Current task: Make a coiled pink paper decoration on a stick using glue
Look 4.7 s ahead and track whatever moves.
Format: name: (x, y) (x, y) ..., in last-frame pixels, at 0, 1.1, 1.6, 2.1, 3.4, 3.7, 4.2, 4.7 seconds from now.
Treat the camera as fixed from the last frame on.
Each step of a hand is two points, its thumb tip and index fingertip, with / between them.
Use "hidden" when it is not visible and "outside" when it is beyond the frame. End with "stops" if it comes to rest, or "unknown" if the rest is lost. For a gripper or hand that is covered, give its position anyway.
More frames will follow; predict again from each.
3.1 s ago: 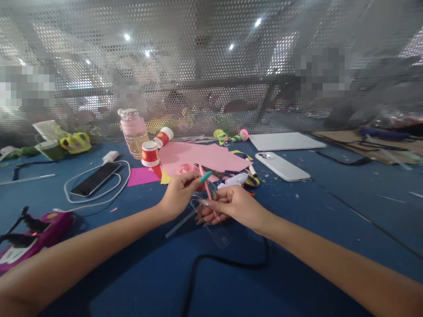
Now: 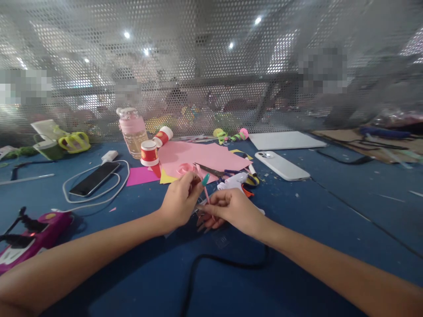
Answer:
left hand: (202, 184)/(196, 192) (186, 168)/(186, 178) (195, 168)/(198, 175) (211, 177)/(199, 188) (208, 173)/(204, 178) (207, 174)/(197, 181) (203, 174)/(200, 178) (207, 178)/(205, 177)
right hand: (196, 211)/(207, 213) (196, 207)/(204, 214) (196, 207)/(204, 213) (196, 211)/(203, 212) (199, 208)/(202, 209) (198, 205)/(202, 211) (198, 205)/(204, 210) (198, 202)/(203, 207)

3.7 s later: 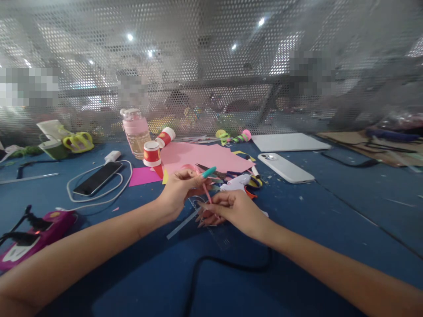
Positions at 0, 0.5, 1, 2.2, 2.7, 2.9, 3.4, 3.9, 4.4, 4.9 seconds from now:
thin pink paper stick: (207, 192) (207, 191) (206, 188) (163, 122) (152, 120) hidden hidden hidden (193, 193) (186, 189)
curled pink paper strip: (188, 168) (188, 168) (188, 168) (188, 168) (188, 168) (188, 168) (198, 171) (207, 177) (211, 176) (213, 159)
white hot glue gun: (237, 183) (237, 183) (237, 183) (177, 182) (147, 197) (145, 180) stops
left hand: (210, 175)/(199, 182) (206, 175)/(203, 179) (210, 179)/(208, 178) (155, 136)/(156, 143) (156, 140)/(150, 154) (165, 167)/(166, 177) (185, 179)/(182, 183) (200, 188)/(202, 170) (199, 186)/(196, 177) (188, 174)/(188, 169)
right hand: (201, 206)/(204, 212) (201, 206)/(206, 211) (201, 202)/(206, 208) (178, 196)/(184, 182) (151, 178)/(152, 173) (185, 178)/(187, 168) (200, 168)/(207, 171) (211, 171)/(215, 177) (221, 165)/(212, 166) (240, 152)/(229, 143)

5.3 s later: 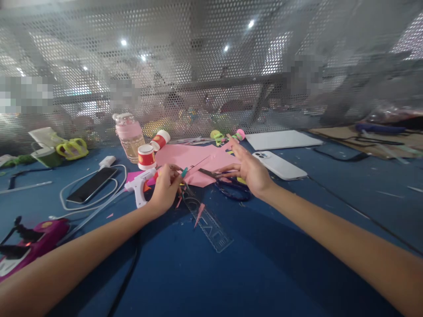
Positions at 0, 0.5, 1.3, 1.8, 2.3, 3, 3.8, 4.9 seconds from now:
thin pink paper stick: (180, 194) (181, 196) (188, 198) (188, 198) (190, 197) hidden hidden (186, 185)
curled pink paper strip: (209, 157) (216, 153) (220, 164) (216, 162) (214, 168) (206, 183) (206, 185) (202, 193)
left hand: (182, 176)/(179, 172) (183, 175)/(180, 172) (201, 189)/(195, 179) (201, 188)/(195, 178) (195, 185)/(191, 176) (205, 198)/(196, 196) (204, 204)/(201, 201) (198, 208)/(197, 210)
right hand: (238, 148)/(228, 134) (244, 146)/(241, 123) (233, 170)/(226, 146) (227, 168)/(228, 135) (218, 166)/(225, 140) (206, 181)/(210, 160) (201, 192)/(202, 175) (201, 194)/(205, 185)

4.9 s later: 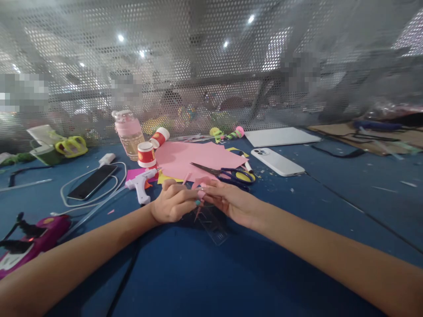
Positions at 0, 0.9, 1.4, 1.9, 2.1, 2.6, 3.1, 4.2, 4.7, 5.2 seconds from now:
thin pink paper stick: (186, 180) hidden hidden hidden hidden (199, 185) hidden (194, 199) stops
curled pink paper strip: (202, 188) (205, 187) (205, 184) (205, 185) (203, 181) (205, 189) (213, 191) (201, 176) stops
left hand: (198, 203)/(197, 205) (195, 188)/(191, 185) (200, 193)/(199, 194) (196, 192)/(201, 193) (197, 189)/(197, 191) (203, 191)/(196, 199) (218, 203)/(211, 211) (200, 186)/(199, 190) (202, 189)/(201, 190) (201, 188)/(198, 193)
right hand: (200, 190)/(204, 181) (209, 175)/(211, 166) (206, 178)/(208, 164) (205, 179)/(208, 165) (209, 173)/(212, 163) (220, 174)/(221, 185) (224, 184)/(221, 187) (207, 188)/(199, 181) stops

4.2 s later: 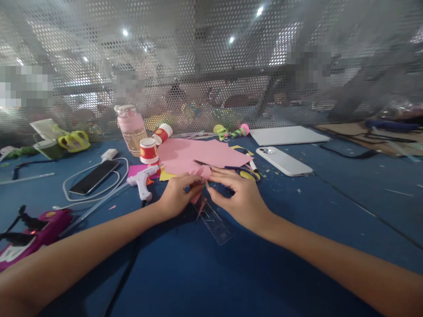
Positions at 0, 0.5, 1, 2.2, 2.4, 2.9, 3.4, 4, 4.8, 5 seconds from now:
curled pink paper strip: (204, 173) (205, 176) (203, 175) (204, 177) (204, 177) (206, 178) (206, 179) (197, 181) (203, 194) (206, 190)
left hand: (203, 183)/(202, 188) (205, 186)/(204, 188) (204, 186)/(200, 191) (203, 185)/(199, 190) (203, 185)/(199, 191) (203, 186)/(201, 193) (202, 187)/(200, 192) (196, 176)/(192, 187) (206, 189)/(200, 190) (205, 186)/(200, 195)
right hand: (210, 186)/(202, 179) (212, 189)/(202, 182) (213, 186)/(203, 181) (212, 188)/(203, 181) (210, 189)/(203, 181) (214, 186)/(209, 182) (219, 180)/(219, 180) (220, 165)/(207, 160) (206, 184)/(204, 161) (202, 188)/(207, 159)

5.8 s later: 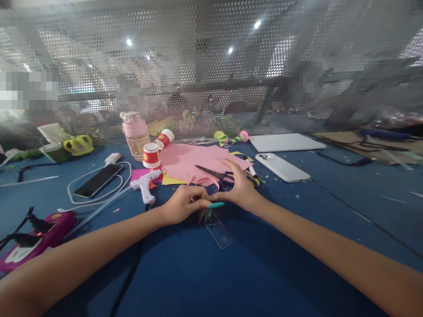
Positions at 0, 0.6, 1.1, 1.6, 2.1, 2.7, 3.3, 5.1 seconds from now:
curled pink paper strip: (204, 181) (204, 191) (202, 196) (203, 190) (204, 188) (208, 187) stops
left hand: (217, 201)/(203, 209) (193, 173)/(189, 179) (200, 175)/(203, 174) (194, 170)/(192, 175) (192, 171)/(196, 171) (186, 171)/(195, 155) (204, 196)/(203, 190) (190, 196)/(182, 197)
right hand: (209, 196)/(217, 161) (240, 155)/(217, 160) (233, 163)/(212, 167) (227, 166)/(211, 170) (218, 182)/(217, 184) (219, 180)/(221, 188) (221, 181)/(228, 175) unknown

